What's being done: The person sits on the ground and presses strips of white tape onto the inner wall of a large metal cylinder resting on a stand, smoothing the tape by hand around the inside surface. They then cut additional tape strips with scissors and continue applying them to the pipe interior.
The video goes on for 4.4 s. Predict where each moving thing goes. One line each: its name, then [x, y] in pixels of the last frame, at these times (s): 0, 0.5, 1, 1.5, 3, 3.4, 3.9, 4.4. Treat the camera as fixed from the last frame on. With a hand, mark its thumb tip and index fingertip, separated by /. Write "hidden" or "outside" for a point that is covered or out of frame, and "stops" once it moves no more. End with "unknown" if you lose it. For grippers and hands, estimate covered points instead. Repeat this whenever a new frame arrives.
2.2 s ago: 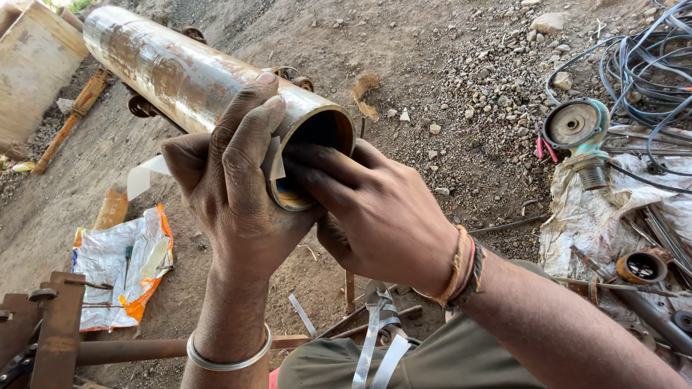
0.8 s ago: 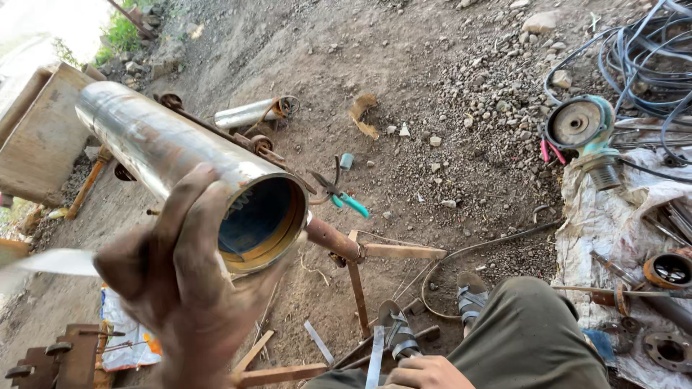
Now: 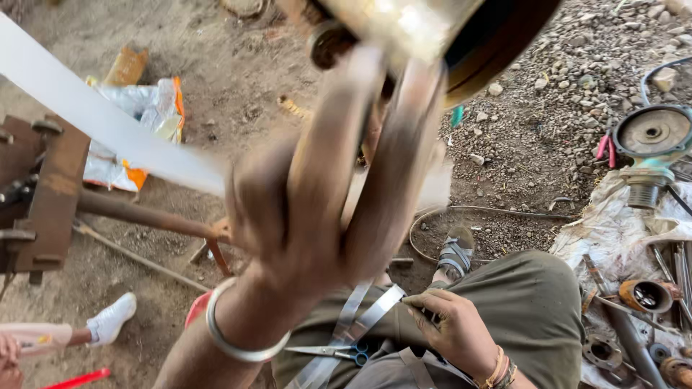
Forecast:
long translucent white strip: [151, 146] [244, 379] outside [275, 362] [374, 295] [379, 300] stops
left hand: [391, 143]/[390, 107] [319, 362]/[311, 349] [329, 371]/[322, 360] [331, 360]/[334, 328] [315, 249]/[340, 254] [307, 252]/[333, 258] [298, 254]/[325, 263] [293, 256]/[321, 266]
right hand: [411, 314]/[404, 299] [347, 324]/[334, 317] [356, 316]/[357, 309] [446, 290]/[446, 278] [418, 315]/[417, 297] [424, 316]/[422, 300] [429, 318]/[430, 304] [432, 319]/[434, 304]

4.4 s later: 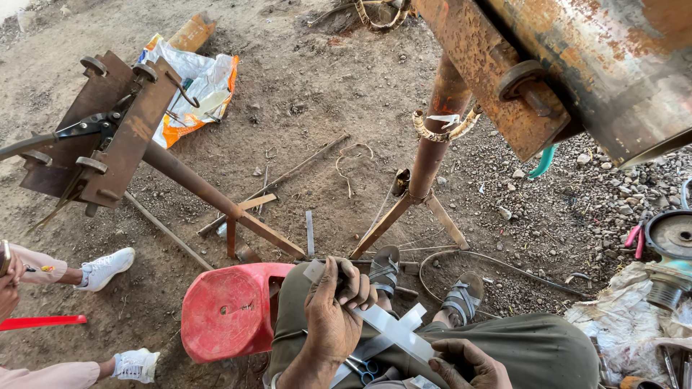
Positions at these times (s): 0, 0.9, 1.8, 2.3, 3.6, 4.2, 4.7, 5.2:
long translucent white strip: [389, 326] [381, 345] [368, 337] [371, 341] [377, 340] [374, 335] [382, 332] [413, 353]
left hand: [325, 259]/[351, 277] [327, 266]/[340, 301] [334, 275]/[334, 304] [320, 270]/[325, 299] [288, 260]/[306, 289] [292, 268]/[308, 289] [338, 279]/[315, 255] [416, 356]/[411, 360]
right hand: [432, 360]/[435, 346] [398, 366]/[399, 374] [369, 349]/[362, 348] [381, 362]/[373, 373] [428, 371]/[421, 387] [418, 357]/[415, 369] [425, 347]/[422, 360] [421, 348]/[415, 357]

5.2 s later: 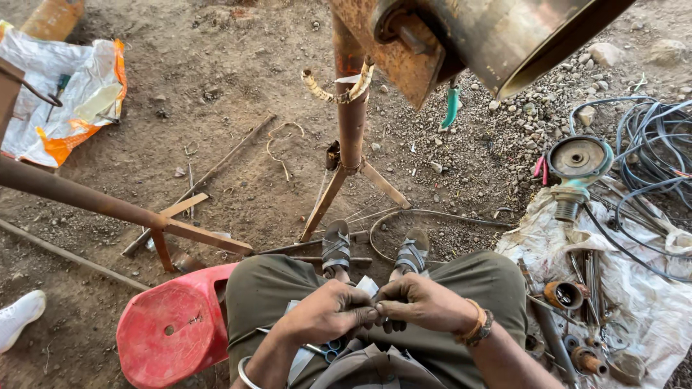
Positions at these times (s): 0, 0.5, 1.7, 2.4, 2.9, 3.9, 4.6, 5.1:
blue-handled scissors: [320, 349] [320, 349] [320, 349] [306, 340] [411, 300] [381, 315] stops
long translucent white strip: [373, 313] [344, 261] [285, 217] [253, 202] [326, 238] [383, 262] stops
left hand: [375, 315]/[372, 320] [313, 249]/[326, 261] [285, 242]/[291, 247] [256, 219]/[268, 222] [317, 228]/[325, 235] [378, 266]/[384, 274] stops
right hand: [379, 307]/[375, 316] [395, 272]/[389, 282] [366, 310]/[365, 311] [343, 353]/[347, 346] [444, 321]/[442, 324] [420, 348]/[424, 352] [418, 342]/[424, 346] [416, 341]/[424, 344]

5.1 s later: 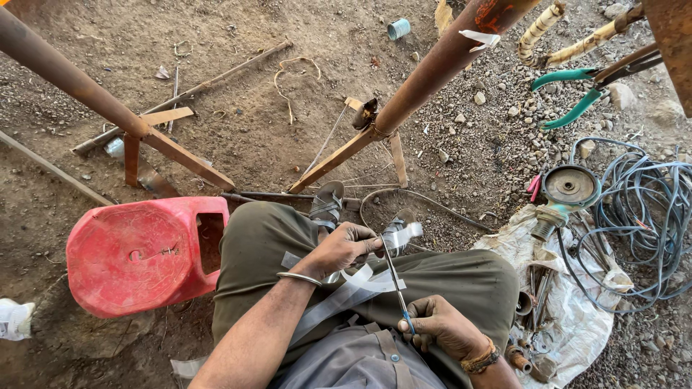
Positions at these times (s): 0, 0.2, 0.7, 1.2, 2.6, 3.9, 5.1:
blue-handled scissors: [399, 294] [399, 292] [402, 298] [408, 296] [345, 260] [283, 290] [259, 293]
long translucent white strip: [384, 243] [383, 242] [372, 265] [367, 265] [321, 298] [292, 234] [271, 256]
left hand: [382, 243]/[383, 255] [382, 243]/[383, 255] [381, 248]/[385, 254] [379, 244]/[380, 252] [324, 252]/[329, 263] [223, 178]/[245, 175] outside
right hand: [403, 324]/[408, 328] [403, 323]/[409, 329] [407, 332]/[410, 334] [406, 329]/[408, 333] [334, 291]/[331, 275] [305, 300]/[307, 286] [280, 303]/[283, 287]

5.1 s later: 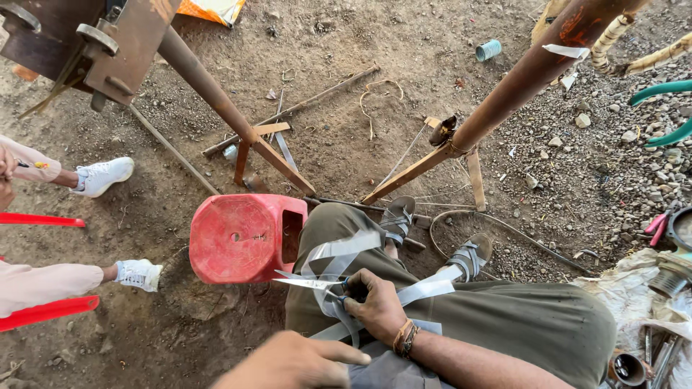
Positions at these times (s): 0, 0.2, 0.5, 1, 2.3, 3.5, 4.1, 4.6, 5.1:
blue-handled scissors: [322, 286] [320, 285] [324, 282] [349, 315] [339, 326] [357, 332] stops
long translucent white strip: [337, 251] [312, 264] [296, 253] [278, 299] [306, 342] [413, 247] [415, 265] [432, 233] [384, 265]
short translucent white strip: hidden hidden hidden hidden hidden [416, 228] [406, 221] [397, 219] [371, 225]
left hand: [326, 387]/[333, 384] [335, 368]/[328, 365] [323, 362]/[314, 363] [325, 360]/[318, 360] [355, 268]/[347, 269] [405, 211]/[430, 219] [416, 219]/[432, 219] [418, 223]/[426, 225] [388, 247]/[391, 244]
right hand: [340, 300]/[344, 285] [337, 299]/[343, 286] [335, 297]/[342, 285] [363, 347]/[377, 337] [350, 331]/[351, 321] [410, 252]/[404, 252] [425, 266]/[421, 265] [440, 255]/[436, 253] [410, 255]/[404, 248]

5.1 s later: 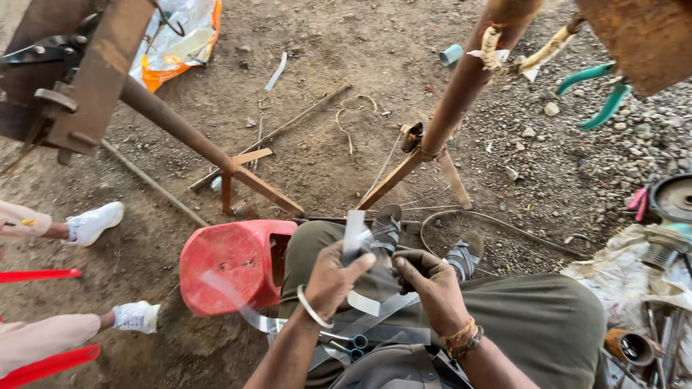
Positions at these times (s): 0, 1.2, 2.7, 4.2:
long translucent white strip: [373, 276] [382, 301] [390, 253] [391, 249]
short translucent white strip: [354, 238] [313, 310] [366, 265] [377, 245]
left hand: [373, 257]/[376, 253] [322, 297]/[322, 300] [336, 250]/[349, 262] [379, 255]/[397, 259]
right hand: [395, 262]/[389, 256] outside [387, 290]/[384, 283] [381, 293]/[376, 309]

